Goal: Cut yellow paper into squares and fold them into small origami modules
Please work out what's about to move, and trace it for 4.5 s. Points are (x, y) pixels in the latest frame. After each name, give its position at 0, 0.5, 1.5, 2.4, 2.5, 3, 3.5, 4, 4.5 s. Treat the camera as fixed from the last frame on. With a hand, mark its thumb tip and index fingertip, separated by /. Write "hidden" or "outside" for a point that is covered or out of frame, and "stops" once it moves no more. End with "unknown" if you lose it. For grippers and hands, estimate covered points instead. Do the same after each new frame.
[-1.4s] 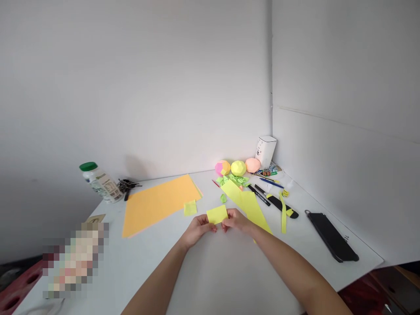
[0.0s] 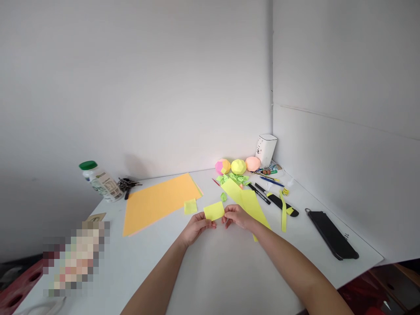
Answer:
small yellow paper rectangle: (214, 211) (214, 211) (214, 211) (265, 182) (271, 189) (274, 191) stops
wide yellow paper strip: (233, 191) (233, 191) (233, 191) (233, 191) (233, 191) (226, 197) (218, 206) (206, 217) (210, 234)
wide yellow paper strip: (255, 212) (255, 212) (255, 212) (255, 212) (255, 212) (250, 214) (253, 216) (229, 232) (238, 231)
left hand: (212, 222)/(215, 219) (212, 222)/(215, 220) (212, 222)/(216, 218) (192, 205)/(192, 203) (206, 207)/(207, 206) unknown
right hand: (224, 216)/(226, 218) (224, 216)/(225, 217) (223, 216)/(225, 217) (267, 184)/(266, 186) (265, 190)/(269, 190) (241, 206)/(249, 198) (243, 197)/(246, 197) (224, 202)/(222, 204) (233, 209)/(232, 206)

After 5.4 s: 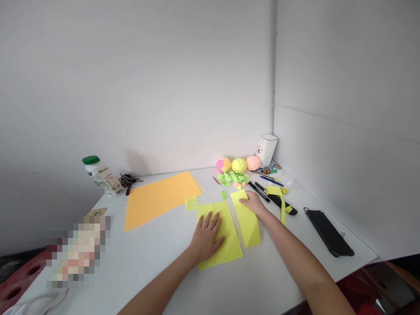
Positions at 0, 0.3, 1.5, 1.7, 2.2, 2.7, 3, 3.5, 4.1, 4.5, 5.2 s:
wide yellow paper strip: (247, 219) (246, 225) (243, 224) (243, 224) (249, 228) stops
left hand: (225, 237)/(224, 219) (224, 237)/(223, 219) (220, 234)/(216, 210) (232, 237)/(229, 214) (235, 232)/(236, 217) (207, 246)/(212, 227) (208, 249)/(213, 227) (210, 232)/(216, 227) (214, 233)/(219, 224) (206, 239)/(210, 223) (206, 239)/(208, 223)
right hand: (239, 202)/(239, 200) (237, 205)/(240, 193) (228, 238)/(225, 220) (231, 236)/(230, 214) (250, 205)/(244, 206) (244, 219)/(237, 213) (244, 220)/(238, 212) (244, 220)/(238, 213) (254, 205)/(247, 204) (244, 219)/(240, 213) (244, 218)/(240, 212)

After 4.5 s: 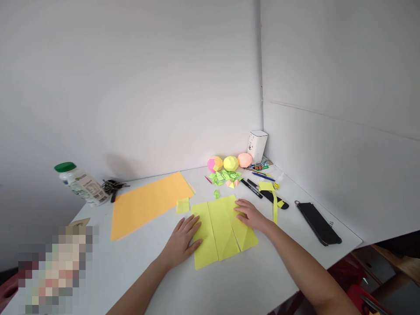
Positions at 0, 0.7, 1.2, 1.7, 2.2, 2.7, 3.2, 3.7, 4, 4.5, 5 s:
small yellow paper rectangle: (266, 186) (266, 186) (266, 186) (266, 186) (264, 184) (265, 183) (265, 183) (265, 184) (265, 183) (240, 195) (244, 195)
right hand: (237, 215)/(233, 210) (238, 215)/(233, 209) (237, 215)/(233, 210) (269, 190)/(264, 191) (263, 191)/(262, 192) (262, 192)/(262, 191) (260, 193)/(261, 190) (260, 194)/(261, 189) (260, 193)/(260, 187) (242, 209)/(237, 205) (243, 210)/(239, 204)

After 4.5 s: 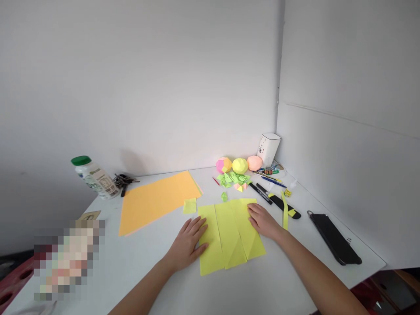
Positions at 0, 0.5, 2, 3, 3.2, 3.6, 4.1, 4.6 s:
left hand: (205, 244)/(209, 227) (205, 248)/(210, 228) (220, 270)/(228, 242) (206, 218)/(207, 208) (209, 215)/(212, 206) stops
right hand: (251, 217)/(245, 212) (252, 218)/(247, 211) (246, 223)/(243, 212) (246, 223)/(243, 212) (247, 224)/(243, 212) (235, 216)/(231, 207) (232, 214)/(229, 203) (233, 206)/(229, 204)

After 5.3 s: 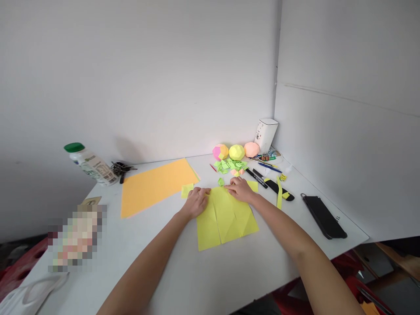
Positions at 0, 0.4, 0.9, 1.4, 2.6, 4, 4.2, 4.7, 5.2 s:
left hand: (206, 195)/(212, 190) (212, 281)/(221, 266) (214, 276)/(222, 260) (214, 276)/(224, 256) (215, 274)/(223, 254) stops
right hand: (229, 189)/(224, 187) (251, 242)/(246, 241) (248, 240)/(245, 241) stops

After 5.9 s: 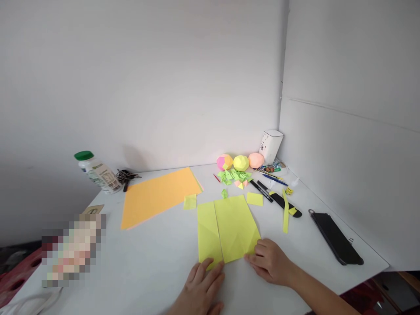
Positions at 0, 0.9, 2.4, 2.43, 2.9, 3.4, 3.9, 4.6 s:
wide yellow paper strip: (209, 234) (208, 232) (211, 238) (211, 237) (211, 237) (212, 238) (212, 238) (198, 233)
wide yellow paper strip: (246, 225) (244, 222) (246, 225) (246, 225) (245, 225) (246, 226) (246, 209) (228, 229)
left hand: (216, 300)/(225, 276) (222, 277)/(224, 270) (221, 231)/(218, 210) (220, 231)/(218, 210) (220, 232)/(219, 210) (220, 231)/(218, 210) (220, 231)/(218, 210) (205, 252)/(207, 249)
right hand: (252, 261)/(250, 263) (249, 244)/(243, 236) (245, 254)/(238, 231) (245, 254)/(238, 231) (246, 236)/(245, 224) (254, 235)/(259, 232) (255, 217)/(252, 215) (236, 239)/(235, 239)

